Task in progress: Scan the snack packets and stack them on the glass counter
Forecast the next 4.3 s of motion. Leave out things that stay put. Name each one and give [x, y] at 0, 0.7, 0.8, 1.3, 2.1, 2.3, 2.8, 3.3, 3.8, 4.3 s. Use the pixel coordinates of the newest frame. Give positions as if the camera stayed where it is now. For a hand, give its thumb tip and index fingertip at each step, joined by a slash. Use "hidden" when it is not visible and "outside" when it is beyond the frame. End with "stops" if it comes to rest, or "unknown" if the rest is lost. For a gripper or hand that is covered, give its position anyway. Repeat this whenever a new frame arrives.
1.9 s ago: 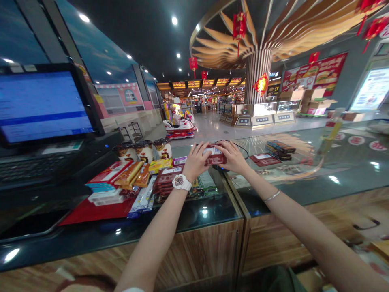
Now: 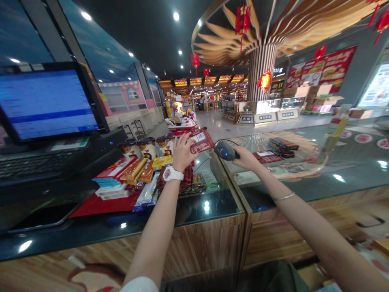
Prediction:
dark red snack packet: [200, 141] [198, 146] [198, 146] [198, 147] [198, 145] [199, 145] [201, 146] [205, 146] [209, 147] [210, 151]
black handheld barcode scanner: [227, 151] [226, 150] [226, 149] [225, 150] [224, 151] [223, 151] [228, 160] [226, 161] [225, 164] [225, 164]
left hand: [198, 151]/[196, 144] [194, 155]/[196, 148] [194, 156]/[196, 148] [194, 155]/[195, 148] [194, 154]/[195, 147] [195, 154]/[196, 147] [198, 155]/[199, 148] [200, 155]/[202, 148] [205, 157]/[206, 149] [210, 163]/[208, 153]
right hand: [233, 160]/[227, 152] [227, 160]/[225, 155] [228, 159]/[226, 154] [227, 160]/[225, 153] [228, 161]/[225, 148] [229, 161]/[223, 150] [237, 163]/[228, 157] [236, 165]/[227, 158] [228, 158]/[222, 145] [224, 158]/[218, 150]

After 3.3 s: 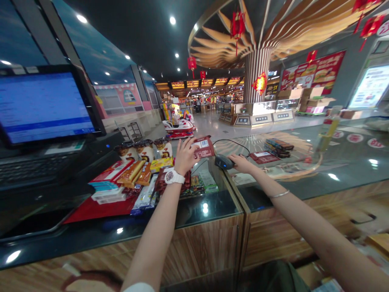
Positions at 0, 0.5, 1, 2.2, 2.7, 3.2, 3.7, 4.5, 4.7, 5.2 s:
dark red snack packet: [203, 148] [207, 149] [208, 153] [173, 174] [173, 168] stops
left hand: [198, 157]/[200, 150] [203, 159]/[204, 151] [208, 164]/[206, 154] [171, 183]/[170, 167] [169, 196]/[166, 178] [168, 192]/[166, 176] [171, 194]/[166, 175] [172, 194]/[167, 177] [174, 193]/[168, 175] [215, 184]/[216, 165]
right hand: [234, 166]/[225, 159] [226, 159]/[220, 146] [222, 159]/[215, 152] [184, 178]/[183, 177] [188, 190]/[182, 176] [185, 194]/[180, 174] [184, 196]/[184, 172] [186, 198]/[182, 175] [186, 197]/[183, 173] [220, 179]/[213, 161]

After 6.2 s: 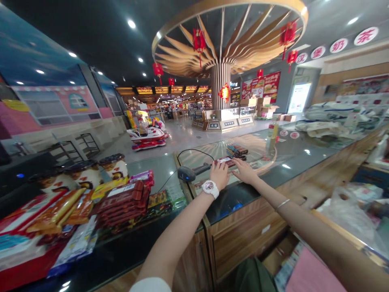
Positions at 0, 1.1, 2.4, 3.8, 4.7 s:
dark red snack packet: [227, 162] [230, 167] [227, 164] [178, 169] [175, 168]
left hand: [229, 175]/[229, 166] [232, 176]/[229, 170] [228, 173]/[222, 161] [176, 180]/[175, 168] [172, 179]/[172, 170]
right hand: [233, 171]/[230, 160] [239, 166]/[236, 166] [230, 173]/[228, 162] [184, 177]/[176, 164] [193, 166]/[188, 155]

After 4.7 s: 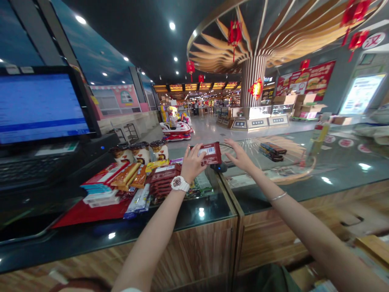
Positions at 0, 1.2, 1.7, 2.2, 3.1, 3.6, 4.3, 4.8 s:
dark red snack packet: [210, 154] [206, 151] [202, 147] [196, 146] [195, 150] [196, 149] [202, 149] [202, 150]
black handheld barcode scanner: [220, 167] [220, 166] [220, 160] [223, 153] [221, 154] [218, 157] [222, 166] [222, 166]
left hand: [205, 164]/[206, 156] [202, 161]/[203, 153] [199, 157]/[197, 150] [193, 156]/[192, 149] [191, 159]/[193, 152] [192, 158]/[193, 151] [198, 158]/[198, 152] [200, 160]/[199, 153]
right hand: [226, 155]/[223, 144] [228, 169]/[222, 164] [229, 164]/[223, 158] [225, 162]/[221, 150] [222, 163]/[219, 155] [223, 166]/[218, 156] [229, 169]/[223, 163] [230, 166]/[221, 158]

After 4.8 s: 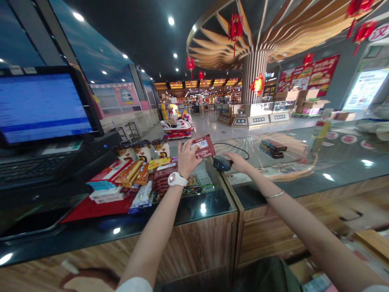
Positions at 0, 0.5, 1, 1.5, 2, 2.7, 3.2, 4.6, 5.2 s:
dark red snack packet: [203, 148] [197, 154] [171, 162] [167, 169] [165, 170] [166, 170] [166, 163] stops
left hand: [201, 157]/[200, 151] [195, 165]/[194, 157] [170, 174]/[168, 164] [158, 177]/[161, 173] [158, 180]/[161, 176] [160, 183]/[161, 176] [175, 176]/[177, 167] [269, 159]/[269, 148] [267, 157]/[270, 147]
right hand: [231, 164]/[222, 155] [210, 167]/[202, 154] [182, 169]/[175, 166] [176, 172]/[171, 170] [177, 175]/[170, 171] [178, 179]/[171, 170] [188, 174]/[181, 163] [273, 153]/[277, 142] [271, 149]/[274, 142]

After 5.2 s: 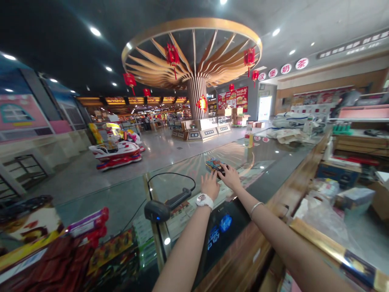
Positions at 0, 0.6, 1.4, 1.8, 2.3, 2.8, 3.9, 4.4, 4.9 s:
black handheld barcode scanner: [159, 211] [159, 211] [159, 211] [159, 211] [159, 211] [159, 211] [159, 211] [159, 211] [171, 209]
blue and black snack packet: [215, 166] [216, 169] [217, 184] [215, 183] [170, 194] [119, 218] [125, 224] [125, 225] [122, 220]
left hand: [217, 184]/[218, 171] [219, 186]/[215, 174] [223, 207]/[219, 190] [214, 207]/[212, 188] [153, 213]/[155, 190] [105, 227]/[108, 204] [120, 228]/[125, 216] [119, 226]/[122, 217] [115, 224]/[117, 219]
right hand: [219, 172]/[220, 164] [219, 175]/[220, 169] [223, 192]/[221, 182] [221, 191]/[220, 181] [182, 202]/[178, 190] [148, 214]/[137, 203] [150, 211]/[138, 207] [151, 212]/[141, 203] [187, 211]/[170, 202]

